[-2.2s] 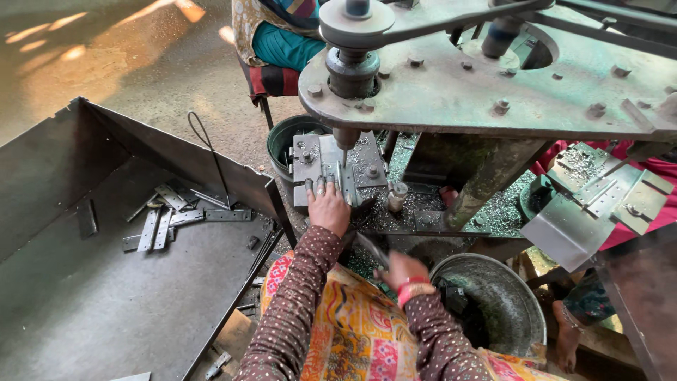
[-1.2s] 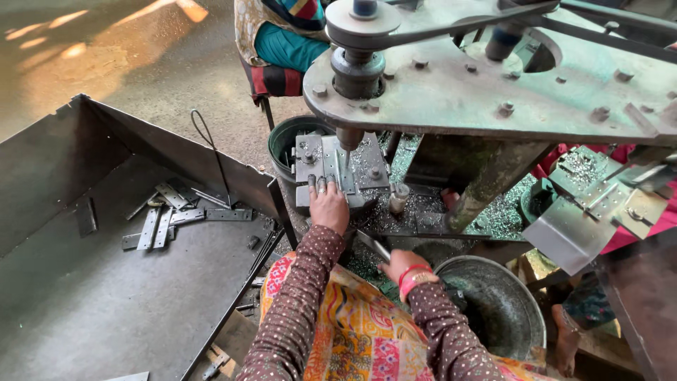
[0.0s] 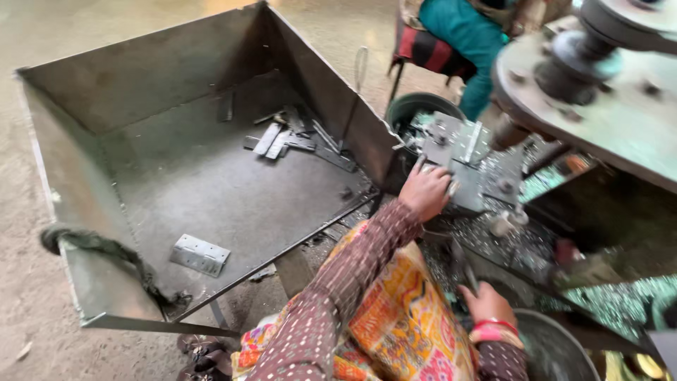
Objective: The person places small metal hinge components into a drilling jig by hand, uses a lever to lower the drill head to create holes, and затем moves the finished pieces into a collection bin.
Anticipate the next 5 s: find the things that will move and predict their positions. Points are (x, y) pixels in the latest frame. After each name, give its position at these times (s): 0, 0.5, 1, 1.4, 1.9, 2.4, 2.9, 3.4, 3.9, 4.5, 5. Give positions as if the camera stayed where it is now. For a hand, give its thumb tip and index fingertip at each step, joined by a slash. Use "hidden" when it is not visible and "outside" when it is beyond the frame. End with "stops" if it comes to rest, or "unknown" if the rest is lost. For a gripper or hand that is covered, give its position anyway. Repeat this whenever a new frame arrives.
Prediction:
metal drill lever handle: (464, 269) (456, 239) hidden hidden hidden hidden hidden hidden hidden hidden (459, 243)
steel hinge: hidden hidden hidden hidden hidden hidden hidden hidden hidden (328, 186) (436, 179)
left hand: (452, 192)/(449, 180) (301, 213)/(290, 199) (299, 216)/(290, 207) (304, 177)/(295, 178) (303, 124)/(292, 108) (290, 168)/(284, 147) (301, 138)/(306, 127) (306, 178)/(306, 176) (329, 173)/(330, 174) (334, 194)/(329, 183) (446, 194)/(429, 168)
right hand: (461, 283)/(479, 293) (452, 251)/(471, 235) (352, 136)/(363, 101) (369, 145)/(380, 112) (368, 149)/(382, 114) (365, 149)/(384, 115) (365, 147)/(385, 111) (366, 148)/(386, 113) (371, 151)/(391, 115) (459, 220)/(472, 201) (462, 254)/(474, 266)

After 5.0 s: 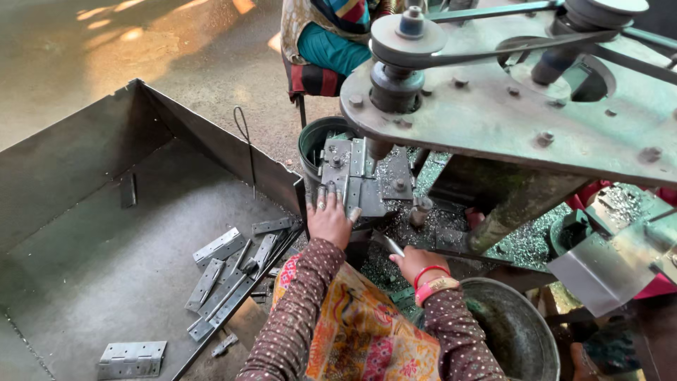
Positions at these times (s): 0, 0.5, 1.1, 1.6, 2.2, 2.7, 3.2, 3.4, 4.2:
metal drill lever handle: (389, 244) (388, 268) (390, 266) (387, 264) (387, 255) (385, 271) (395, 248) (390, 245) (385, 253)
steel hinge: (347, 196) (363, 191) (360, 177) (360, 164) (360, 154) (358, 160) (373, 207) (379, 214) (360, 188)
left hand: (360, 207)/(338, 188) (366, 202)/(358, 193) (360, 199)/(354, 192) (361, 193)/(360, 191) (357, 183)/(352, 189) (357, 179)/(352, 182) (360, 224)/(364, 208) (371, 217)/(367, 212) (360, 211)/(354, 203)
right hand: (394, 254)/(409, 260) (392, 284)/(408, 290) (388, 279)/(406, 284) (390, 284)/(403, 287) (388, 274)/(403, 278) (387, 282)/(401, 287) (397, 241)/(409, 247) (397, 239)/(410, 245) (385, 276)/(401, 276)

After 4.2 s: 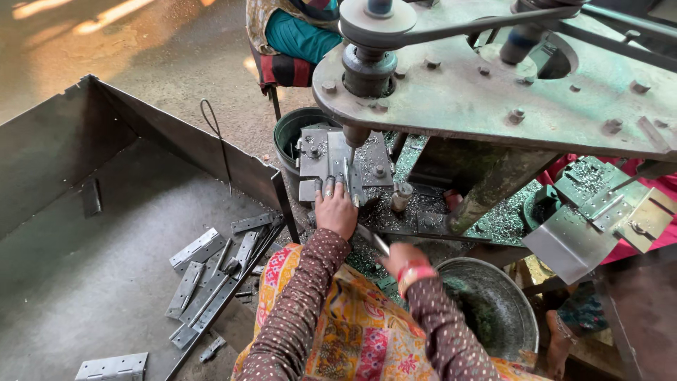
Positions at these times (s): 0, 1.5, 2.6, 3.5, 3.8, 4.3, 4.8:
metal drill lever handle: (376, 241) (386, 249) (386, 238) (386, 244) (386, 243) (384, 240) (379, 261)
steel hinge: (347, 178) (348, 147) stops
steel hinge: (185, 289) (185, 289) (185, 289) (187, 279) (215, 234) (347, 188) (346, 188)
left hand: (349, 201)/(342, 194) (347, 173)/(346, 175) (347, 167)/(343, 164) (197, 284)/(191, 274) (222, 241)/(223, 230) (365, 211)/(343, 193) (352, 207)/(346, 194)
right hand: (377, 264)/(392, 262) (386, 267)/(401, 267) (389, 261)/(405, 263) (389, 260)/(410, 261) (388, 261)/(407, 262) (386, 259)/(405, 261) (384, 280)/(400, 280)

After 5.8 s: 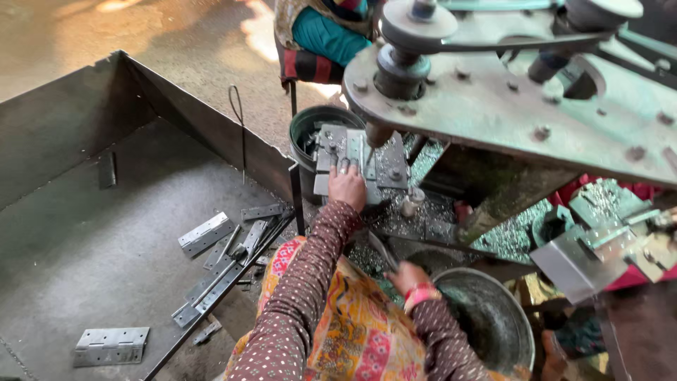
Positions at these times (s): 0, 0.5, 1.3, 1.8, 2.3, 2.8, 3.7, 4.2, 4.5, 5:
metal drill lever handle: (382, 252) (382, 253) (380, 235) (384, 240) (384, 237) (384, 236) (395, 255) (392, 252) (391, 251) (391, 246)
steel hinge: (360, 155) (359, 145) (326, 193) (363, 183) (359, 170) (359, 155) (359, 145) stops
steel hinge: (208, 286) (208, 286) (208, 286) (208, 286) (208, 286) (208, 286) (208, 286) (173, 287) (220, 267) (364, 189)
left hand: (360, 182)/(355, 179) (354, 171)/(350, 172) (359, 182)/(358, 171) (365, 205)/(356, 191) (358, 194)/(352, 183) (360, 183)/(357, 176) (329, 202)/(325, 191) (209, 274)/(206, 264) (216, 273)/(216, 257) (372, 207)/(351, 190)
right hand: (383, 280)/(399, 280) (384, 279)/(400, 281) (388, 244)/(401, 251) (383, 254)/(402, 263) (389, 260)/(403, 261) (388, 260)/(404, 263) (394, 270)/(412, 276) (393, 267)/(411, 274) stops

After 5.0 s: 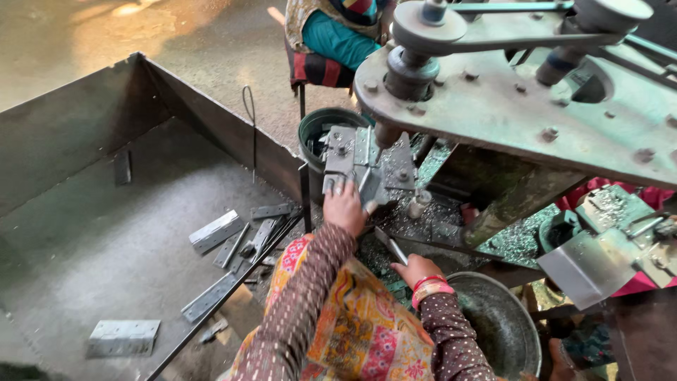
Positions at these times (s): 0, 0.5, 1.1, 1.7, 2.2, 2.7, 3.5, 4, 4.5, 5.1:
metal drill lever handle: (391, 247) (387, 265) (383, 254) (388, 249) (385, 242) (386, 243) (387, 243) (382, 244) (384, 259) (392, 241)
steel hinge: (366, 185) (367, 191) (360, 178) (363, 183) (363, 168) (364, 163) (364, 135) (359, 137) (363, 146) (377, 200)
left hand: (374, 206)/(353, 190) (367, 202)/(361, 194) (363, 209)/(356, 203) (362, 201)/(358, 192) (361, 192)/(356, 189) (364, 191)/(359, 185) (358, 170)/(356, 173) (357, 171)/(354, 175) (359, 167)/(353, 168) (367, 217)/(367, 209)
right hand: (391, 265)/(410, 271) (387, 282)/(404, 287) (383, 278)/(397, 279) (391, 269)/(408, 272) (394, 263)/(406, 260) (391, 262)/(406, 266) (389, 272)/(402, 272) (386, 269)/(399, 271) (384, 279)/(396, 282) (401, 231)/(415, 232)

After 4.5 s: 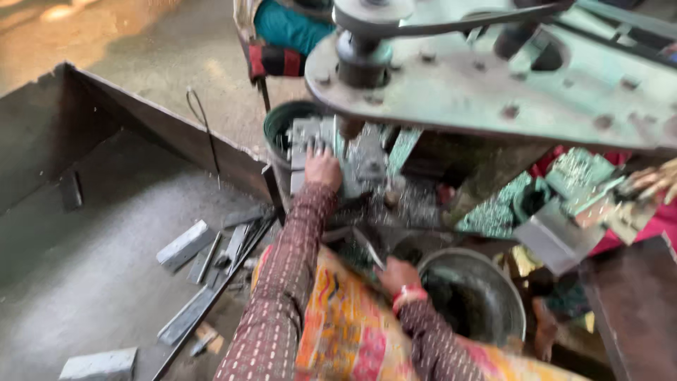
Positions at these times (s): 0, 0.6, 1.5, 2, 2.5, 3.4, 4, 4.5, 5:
metal drill lever handle: (370, 249) (375, 230) (367, 232) (368, 234) (372, 229) (370, 238) (380, 247) (385, 248) (386, 248)
steel hinge: (332, 138) (352, 192) (338, 175) (339, 173) (338, 162) (333, 153) (329, 145) stops
shiny steel hinge: (184, 244) (184, 244) (184, 244) (184, 244) (184, 244) (184, 244) (184, 244) (194, 241) (158, 254)
left hand: (332, 160)/(327, 161) (346, 210)/(345, 202) (349, 192)/(334, 184) (341, 193)/(333, 185) (347, 185)/(334, 179) (337, 182)/(333, 180) (263, 208)/(254, 201) (191, 255)/(181, 238) (183, 268)/(178, 235)
right hand: (373, 269)/(385, 269) (382, 220)/(397, 218) (370, 256)/(388, 251) (376, 253)/(387, 247) (381, 252)/(394, 252) (374, 253)/(388, 250) (383, 264)/(400, 266) stops

